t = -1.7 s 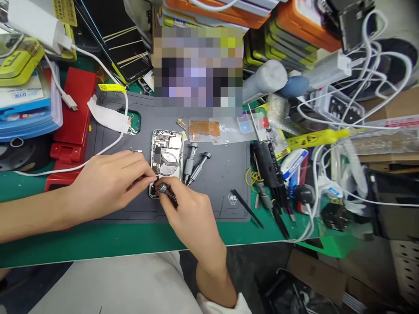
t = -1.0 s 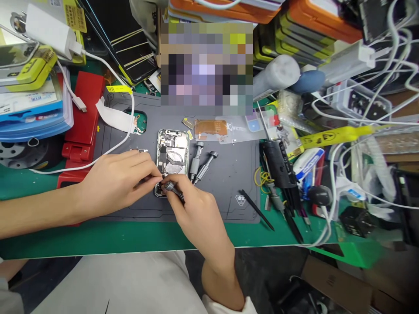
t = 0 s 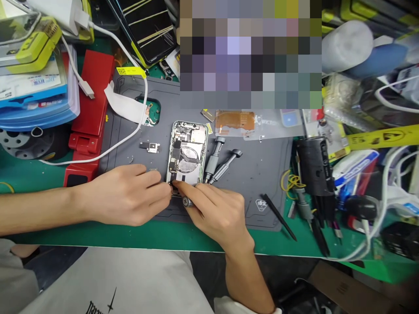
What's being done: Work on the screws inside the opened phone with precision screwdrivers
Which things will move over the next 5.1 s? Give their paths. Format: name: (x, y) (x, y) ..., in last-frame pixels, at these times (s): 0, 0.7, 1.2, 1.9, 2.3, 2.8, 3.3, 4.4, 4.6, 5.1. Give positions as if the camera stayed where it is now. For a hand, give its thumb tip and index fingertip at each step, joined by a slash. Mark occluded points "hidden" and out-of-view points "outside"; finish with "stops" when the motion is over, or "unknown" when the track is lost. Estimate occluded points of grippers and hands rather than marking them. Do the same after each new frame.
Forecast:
gray precision screwdriver: (187, 201) (184, 206) (183, 206) (182, 203) (181, 202) (265, 191) (255, 194) (224, 191) stops
left hand: (165, 193)/(157, 195) (164, 192)/(160, 193) (162, 192)/(160, 193) (162, 190)/(161, 192) (162, 191)/(160, 192) (165, 193)/(161, 193) (173, 193)/(167, 188) (171, 197)/(168, 195) stops
right hand: (194, 192)/(176, 184) (192, 192)/(177, 185) (184, 191)/(176, 185) (189, 189)/(176, 185) (189, 189)/(176, 185) (255, 192)/(326, 168) (249, 199)/(314, 178) (218, 194)/(254, 172) stops

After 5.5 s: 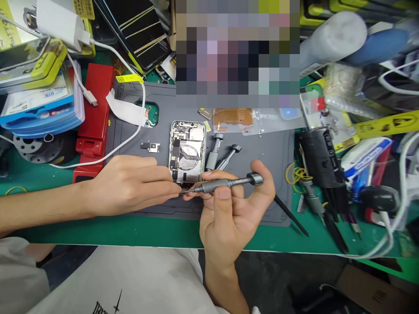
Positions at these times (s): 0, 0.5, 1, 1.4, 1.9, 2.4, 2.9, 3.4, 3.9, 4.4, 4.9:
gray precision screwdriver: (224, 184) (225, 184) (228, 186) (227, 185) (226, 184) (225, 184) (226, 184) (233, 184) (232, 186) (218, 183) (219, 183)
left hand: (173, 196)/(175, 192) (172, 193)/(175, 190) (173, 188)/(175, 183) (173, 190)/(178, 185) (173, 190)/(174, 189) (174, 190)/(174, 189) (173, 190)/(174, 189) (176, 189)/(170, 186) (173, 188)/(168, 186) (174, 190)/(171, 190) (173, 190)/(171, 188)
right hand: (221, 186)/(253, 164) (217, 187)/(253, 168) (221, 189)/(262, 173) (221, 186)/(255, 168) (224, 185)/(256, 167) (224, 185)/(254, 165) (224, 186)/(254, 165) (234, 185)/(267, 165) (229, 189)/(266, 166) (219, 185)/(247, 162) (221, 185)/(247, 161)

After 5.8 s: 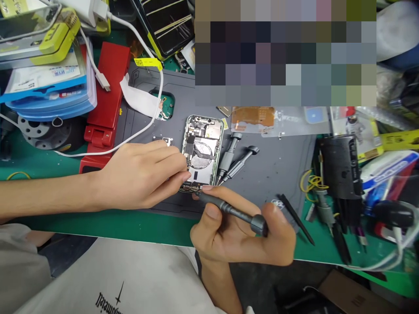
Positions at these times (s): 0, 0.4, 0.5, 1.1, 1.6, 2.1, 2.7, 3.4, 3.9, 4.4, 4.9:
gray precision screwdriver: (229, 210) (222, 205) (219, 204) (211, 204) (212, 208) (208, 201) (213, 200) (329, 203) (250, 185) (236, 187) (261, 170)
gray precision screwdriver with fluted grip: (238, 166) (238, 166) (238, 166) (238, 166) (238, 166) (238, 166) (238, 166) (238, 166) (238, 166) (237, 163) (259, 164)
left hand: (187, 173)/(172, 178) (186, 174)/(171, 179) (186, 174)/(172, 180) (181, 173)/(168, 179) (179, 171)/(163, 177) (180, 173)/(164, 179) (180, 174)/(164, 180) (177, 171)/(176, 173) (184, 185)/(180, 180) (183, 186)/(176, 182) (184, 184)/(176, 183)
right hand: (200, 203)/(270, 214) (198, 202)/(260, 203) (195, 210)/(256, 208) (206, 211)/(237, 204) (212, 208)/(233, 200) (211, 204)/(220, 194) (207, 202)/(221, 191) (315, 199)/(412, 189) (254, 163)/(253, 164) (238, 158)/(239, 168) (273, 158)/(288, 164)

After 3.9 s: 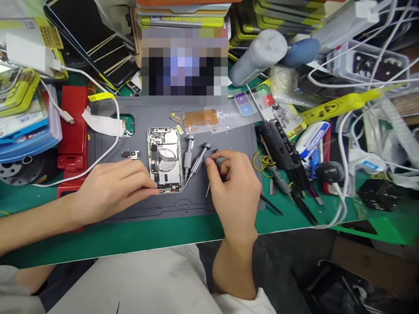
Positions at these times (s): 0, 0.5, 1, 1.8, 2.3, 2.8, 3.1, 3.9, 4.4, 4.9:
gray precision screwdriver: (211, 179) (202, 183) (213, 165) (194, 160) stops
gray precision screwdriver with fluted grip: (197, 163) (197, 163) (208, 162) (192, 179) (190, 179) (189, 178) (188, 178) (184, 180) (186, 181) (193, 186)
left hand: (155, 191)/(151, 188) (154, 193)/(149, 190) (154, 191)/(150, 191) (154, 188)/(152, 184) (154, 188)/(151, 185) (154, 189)/(151, 186) (153, 189)/(150, 186) (150, 183)/(147, 184) stops
right hand: (209, 160)/(211, 161) (197, 158)/(202, 167) (217, 154)/(230, 156) (195, 181)/(217, 159) (193, 182)/(212, 160) (192, 180)/(209, 159) (190, 182)/(207, 160) (182, 186)/(199, 173) (191, 185)/(204, 164) unknown

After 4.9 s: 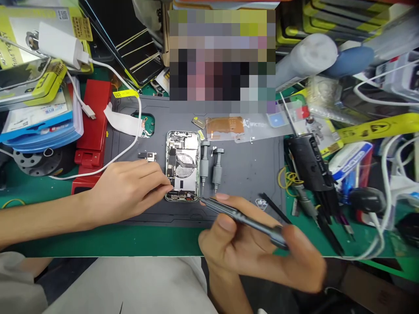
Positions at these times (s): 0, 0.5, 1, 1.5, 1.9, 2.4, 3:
gray precision screwdriver with fluted grip: (219, 198) (230, 206) (227, 203) (228, 206) (217, 204) (216, 201) (205, 205)
left hand: (169, 187)/(164, 187) (163, 183)/(153, 193) (166, 184)/(147, 196) (172, 189)/(144, 198) (168, 185)/(156, 190) stops

